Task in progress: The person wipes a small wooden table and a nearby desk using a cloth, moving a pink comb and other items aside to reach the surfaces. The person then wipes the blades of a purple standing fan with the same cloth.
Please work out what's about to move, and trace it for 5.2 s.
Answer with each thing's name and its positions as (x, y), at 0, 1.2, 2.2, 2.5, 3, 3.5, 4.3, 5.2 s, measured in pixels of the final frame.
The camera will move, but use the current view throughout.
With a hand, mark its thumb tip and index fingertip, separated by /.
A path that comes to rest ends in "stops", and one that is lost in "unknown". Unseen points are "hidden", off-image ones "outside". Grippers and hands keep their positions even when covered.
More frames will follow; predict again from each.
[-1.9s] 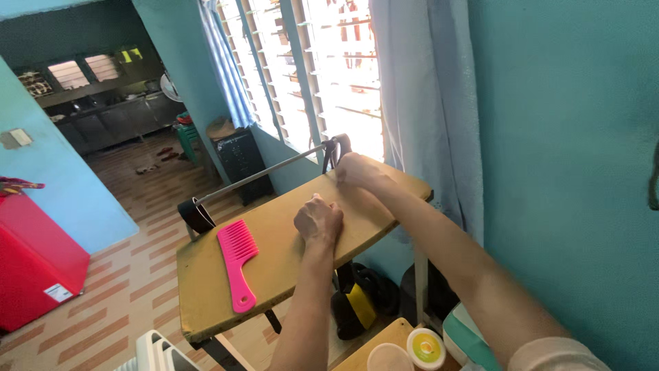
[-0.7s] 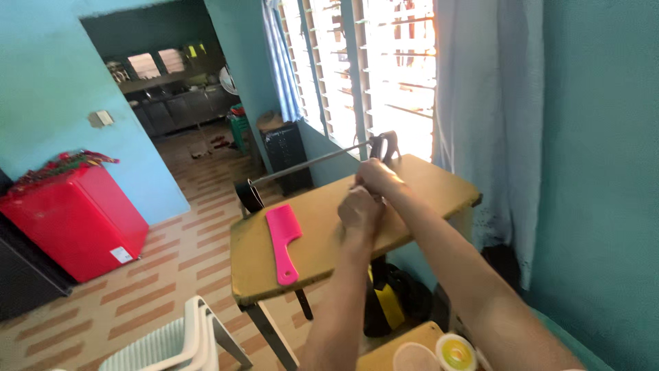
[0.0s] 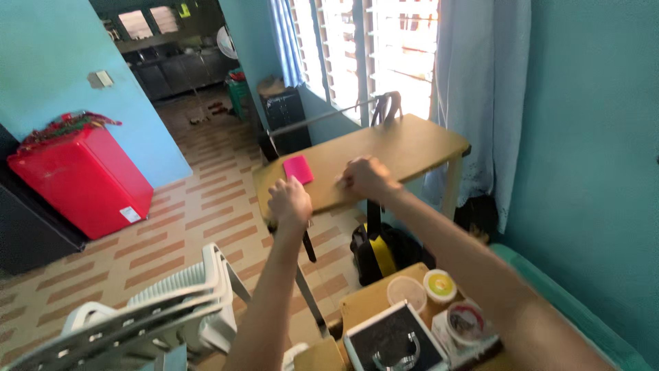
pink wide-tooth comb: (297, 175) (229, 204) (263, 209) (251, 219) (275, 189) (289, 172) (296, 171) (294, 172)
small white cloth: (340, 181) (291, 168) (319, 187) (354, 171) hidden hidden hidden hidden
left hand: (301, 190)/(292, 185) (225, 224)/(212, 223) (255, 230)/(244, 227) (242, 240)/(232, 236) (271, 207)/(257, 201) (295, 180)/(281, 177) (316, 189)/(316, 187) (303, 213)/(305, 198)
right hand: (349, 181)/(351, 178) (298, 167)/(304, 166) (328, 186)/(315, 181) (355, 169)/(353, 167) (323, 202)/(320, 204) (371, 182)/(365, 183) (441, 153)/(438, 152) (361, 191)/(353, 192)

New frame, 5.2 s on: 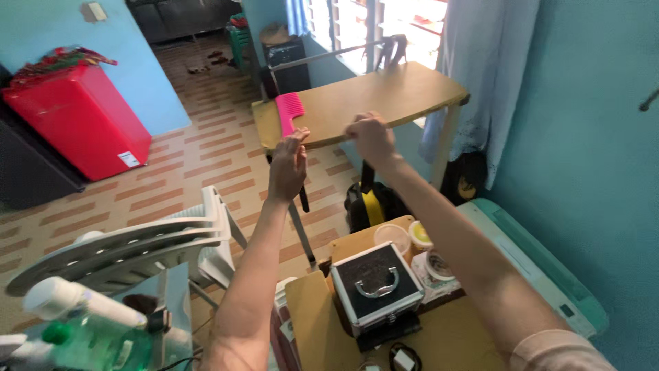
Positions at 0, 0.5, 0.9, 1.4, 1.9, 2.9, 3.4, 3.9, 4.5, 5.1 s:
small white cloth: hidden hidden hidden hidden (471, 93) (370, 177) (307, 233) (312, 296) (311, 284) (287, 271)
left hand: (299, 148)/(302, 135) (273, 162)/(271, 142) (326, 150)/(334, 134) (391, 130)/(390, 120) (390, 128)/(387, 120) (353, 169)/(359, 162) (268, 269)/(274, 261) (271, 321)/(277, 313) (276, 333)/(282, 324) (268, 331)/(274, 324)
right hand: (355, 137)/(348, 138) (282, 153)/(274, 151) (384, 127)/(376, 130) (445, 108)/(435, 107) (473, 96)/(475, 90) (386, 179)/(381, 170) (312, 234)/(305, 229) (312, 291)/(310, 290) (316, 288)/(315, 287) (294, 281)/(295, 278)

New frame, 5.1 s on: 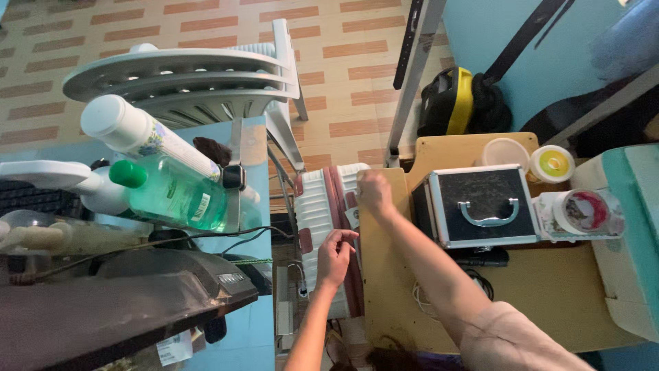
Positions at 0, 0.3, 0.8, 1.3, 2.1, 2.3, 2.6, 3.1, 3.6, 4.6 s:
small white cloth: (360, 177) (379, 195) (386, 210) (358, 178) (373, 241) (380, 235) (373, 241) (381, 261) (394, 345) (504, 369)
left hand: (346, 240)/(354, 235) (347, 237)/(355, 233) (347, 241)/(355, 236) (348, 243)/(355, 238) (345, 244)/(352, 238) (346, 244)/(354, 239) (348, 246)/(355, 240) (358, 254)/(365, 249) (369, 298)/(378, 293) (407, 363)/(416, 356)
right hand: (366, 190)/(367, 187) (380, 194)/(383, 196) (385, 210)/(383, 211) (361, 180)/(364, 181) (379, 240)/(379, 239) (384, 239)/(384, 240) (380, 238)/(379, 236) (385, 263)/(381, 260) (400, 350)/(395, 342) outside

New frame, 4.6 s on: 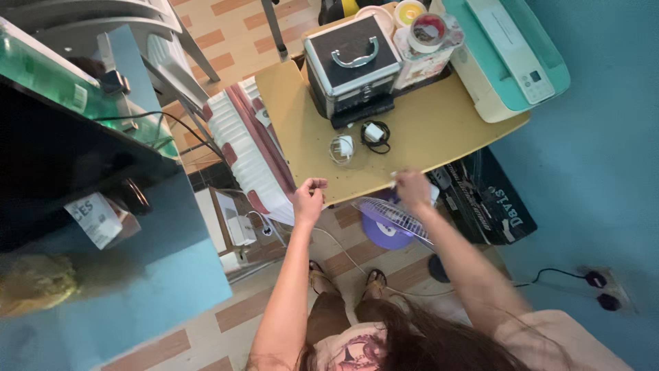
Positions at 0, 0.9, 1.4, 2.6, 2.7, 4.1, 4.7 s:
small white cloth: (394, 176) (439, 160) (466, 153) (496, 146) (513, 139) (450, 106) (440, 105)
left hand: (317, 188)/(323, 182) (396, 171)/(404, 168) (453, 145)/(464, 133) (462, 125)/(471, 120) (463, 128)/(470, 121) (430, 115)/(434, 119) (425, 105)/(430, 109)
right hand: (398, 181)/(395, 181) (443, 162)/(441, 160) (463, 161)/(467, 154) (494, 145)/(498, 146) (508, 140)/(511, 142) (444, 114)/(445, 106) (434, 111)/(432, 108)

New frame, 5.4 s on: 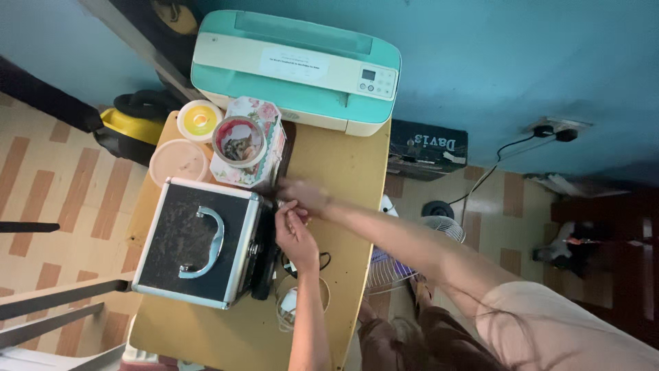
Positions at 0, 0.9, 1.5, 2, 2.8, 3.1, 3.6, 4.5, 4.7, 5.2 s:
small white cloth: hidden hidden (354, 217) (357, 211) (362, 201) (360, 203) (355, 206) hidden hidden hidden
left hand: (292, 213)/(297, 204) (299, 209)/(303, 203) (337, 208)/(324, 182) (344, 208)/(324, 184) (347, 236)/(339, 216) (352, 237)/(339, 218) (337, 229)/(338, 215) (320, 270)/(297, 252) (318, 272)/(300, 254) (325, 278)/(292, 262)
right hand: (292, 192)/(286, 187) (331, 194)/(331, 192) (363, 216)/(358, 210) (369, 241)/(368, 237) (369, 207)/(364, 205) (357, 236)/(355, 233) (361, 209)/(356, 207) (342, 264)/(339, 267) (347, 244)/(349, 245) (321, 253)/(315, 250)

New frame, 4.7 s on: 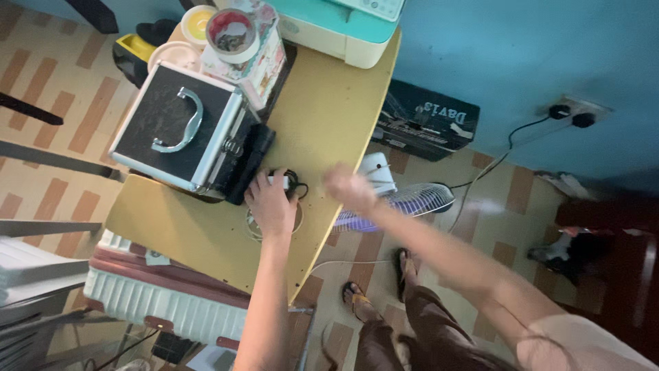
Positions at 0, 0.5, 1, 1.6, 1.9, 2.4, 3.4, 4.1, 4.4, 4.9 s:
small white cloth: hidden hidden hidden (310, 121) (311, 212) (310, 175) (275, 233) (302, 269) (330, 186) (346, 135)
white charger with white cable: (254, 224) (254, 224) (252, 223) (250, 222) (255, 221) (259, 221) (233, 223) (243, 239) (239, 239) (248, 230)
white charger with black cable: (282, 182) (278, 188) (264, 185) (256, 191) stops
left hand: (297, 195)/(282, 170) (302, 200)/(273, 175) (290, 202)/(269, 177) (297, 226)/(275, 215) (291, 240)/(267, 225) (283, 239)/(276, 233) (247, 234)/(245, 230) (269, 255)/(265, 250) (289, 246)/(286, 235) (333, 161)/(321, 140)
right hand: (333, 177)/(335, 181) (304, 182)/(299, 178) (281, 162)/(278, 159) (319, 120)/(315, 120) (319, 205)/(312, 205) (316, 171)/(312, 171) (285, 242)/(278, 240) (318, 264)/(305, 264) (344, 184)/(332, 189) (357, 135)/(350, 133)

